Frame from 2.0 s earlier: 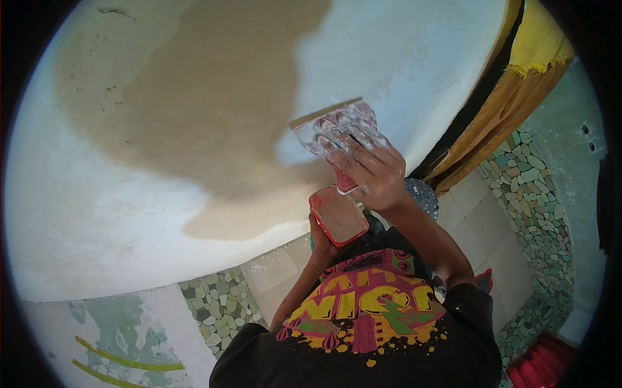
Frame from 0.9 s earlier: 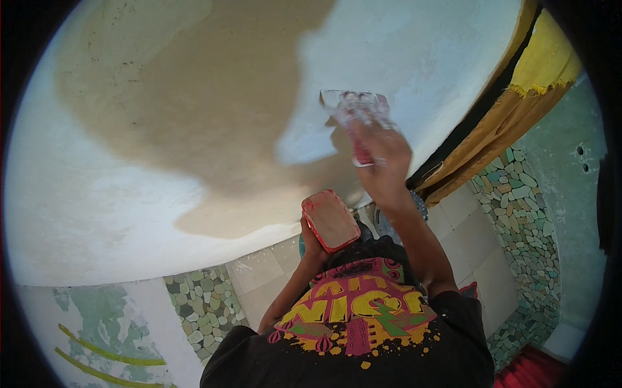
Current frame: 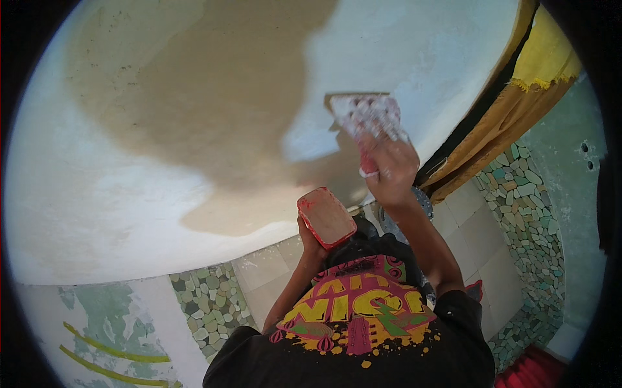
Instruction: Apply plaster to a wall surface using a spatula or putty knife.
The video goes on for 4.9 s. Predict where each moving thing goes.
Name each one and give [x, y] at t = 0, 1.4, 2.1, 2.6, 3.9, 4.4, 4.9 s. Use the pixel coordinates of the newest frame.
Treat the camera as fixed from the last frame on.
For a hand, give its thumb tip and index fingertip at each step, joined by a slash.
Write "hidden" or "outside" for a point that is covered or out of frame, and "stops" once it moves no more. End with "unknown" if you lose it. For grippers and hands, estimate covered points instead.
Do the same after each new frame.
plaster-covered red putty knife: [366, 122] [321, 162] [333, 133] [332, 140] [319, 152] [358, 134] [344, 146]
red plastic tub of plaster: [327, 218] hidden [321, 228] hidden [310, 228] [302, 233] [297, 237]
right hand: [364, 158]/[359, 133] [327, 193]/[307, 175] [332, 169]/[318, 148] [331, 177]/[316, 158] [319, 190]/[307, 177] [351, 158]/[351, 126] [330, 172]/[325, 142]

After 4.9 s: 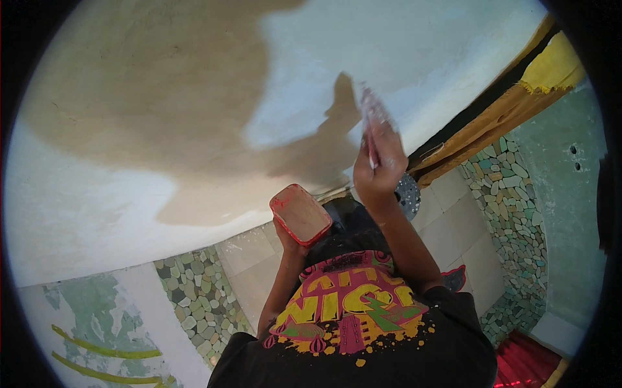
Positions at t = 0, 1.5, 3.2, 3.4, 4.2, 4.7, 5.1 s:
plaster-covered red putty knife: [374, 118] [325, 110] [340, 102] [310, 136] [323, 189] [314, 199] [318, 196]
red plastic tub of plaster: [300, 215] [298, 214] [299, 209] [300, 206] [309, 201] [313, 203] [308, 200]
left hand: [277, 210]/[296, 195] [275, 210]/[293, 195] [272, 208]/[293, 188] [268, 206]/[290, 184] [266, 197]/[296, 172] [268, 199]/[295, 177] [267, 194]/[294, 173]
right hand: [355, 144]/[358, 113] [323, 146]/[312, 122] [344, 151]/[325, 114] [324, 160]/[311, 129] [334, 194]/[325, 176] [322, 210]/[311, 192] [334, 198]/[323, 181]

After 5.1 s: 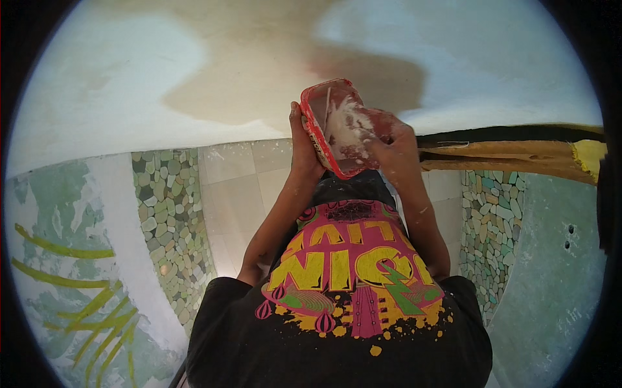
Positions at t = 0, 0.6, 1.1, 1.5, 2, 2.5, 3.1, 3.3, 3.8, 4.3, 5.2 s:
plaster-covered red putty knife: [350, 128] [391, 113] hidden [524, 8] [525, 36] hidden hidden [526, 26] outside outside hidden
left hand: [292, 103]/[329, 95] [312, 99]/[347, 92] [314, 97]/[345, 90] [308, 96]/[344, 88] [305, 97]/[344, 89] [314, 99]/[348, 95] [309, 101]/[345, 97] [310, 100]/[341, 95] [312, 101]/[344, 98] [313, 101]/[343, 98] [317, 100]/[348, 98]
right hand: [366, 138]/[362, 115] [404, 133]/[400, 101] unknown

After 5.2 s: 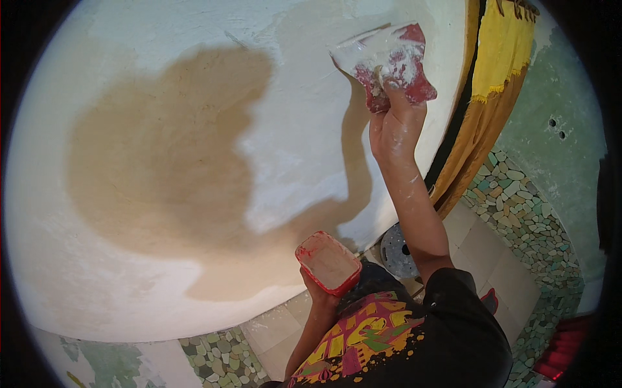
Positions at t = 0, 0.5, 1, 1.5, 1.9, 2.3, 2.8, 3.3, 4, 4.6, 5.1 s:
plaster-covered red putty knife: [387, 60] [410, 68] [351, 78] [358, 55] [345, 125] [357, 90] [391, 88] [409, 118] [384, 108] [435, 84] [374, 130]
red plastic tub of plaster: [328, 263] [327, 264] [327, 263] [327, 263] [327, 262] [328, 262] [325, 263] [321, 268] [326, 271] [323, 276] [323, 276]
right hand: [385, 82]/[393, 64] [396, 88]/[405, 69] [359, 108]/[347, 72] [367, 89]/[348, 52] [348, 153]/[335, 123] [359, 119]/[348, 83] [394, 111]/[388, 81] [412, 144]/[406, 127] [390, 137]/[378, 110] [431, 97]/[431, 79] [379, 162]/[372, 142]

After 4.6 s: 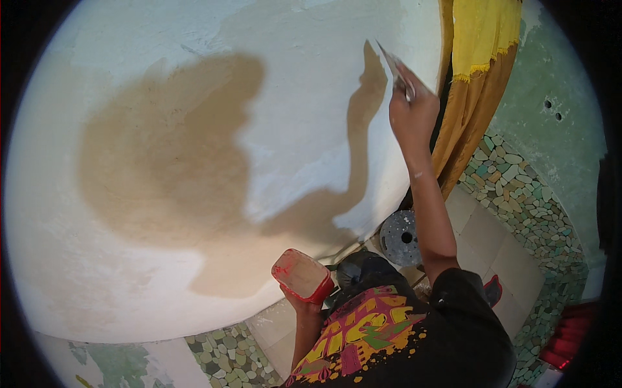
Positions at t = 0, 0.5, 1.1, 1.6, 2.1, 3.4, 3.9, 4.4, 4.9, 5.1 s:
plaster-covered red putty knife: [398, 71] [328, 130] [378, 91] [396, 114] [350, 126] [366, 141] [319, 159] [333, 162] [351, 149] [351, 166]
red plastic tub of plaster: [302, 276] [302, 276] [299, 277] [305, 267] [310, 265] [316, 258] stops
left hand: [281, 275]/[295, 260] [282, 274]/[296, 260] [280, 275]/[294, 261] [282, 264]/[299, 249] [289, 259]/[306, 247] [296, 251]/[314, 239] stops
right hand: [394, 85]/[392, 66] [338, 164]/[324, 144] [370, 112]/[365, 93] [401, 132]/[392, 110] [359, 138]/[346, 119] [367, 161]/[359, 144] [330, 182]/[316, 159] [336, 195]/[320, 170] [347, 178]/[337, 161] [355, 190]/[345, 173]

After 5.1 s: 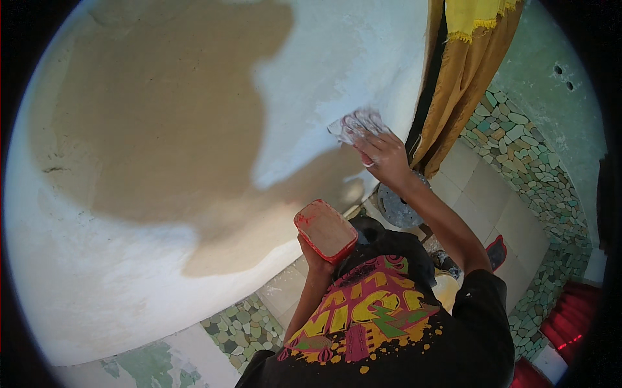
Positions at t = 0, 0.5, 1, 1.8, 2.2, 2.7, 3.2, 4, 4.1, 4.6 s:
plaster-covered red putty knife: [359, 130] [324, 138] [335, 135] [377, 130] [322, 155] [320, 153] [341, 155] [337, 131] [337, 104] [358, 111]
red plastic tub of plaster: [326, 231] [326, 235] [326, 232] [322, 235] [323, 237] [321, 238] [318, 238] [313, 238] stops
right hand: [365, 156]/[352, 138] [333, 164]/[316, 143] [340, 166]/[323, 144] [377, 147]/[373, 128] [327, 174]/[311, 155] [324, 175]/[311, 156] [341, 178]/[327, 163] [337, 161]/[319, 144] [344, 127]/[328, 113] [358, 131]/[342, 110]

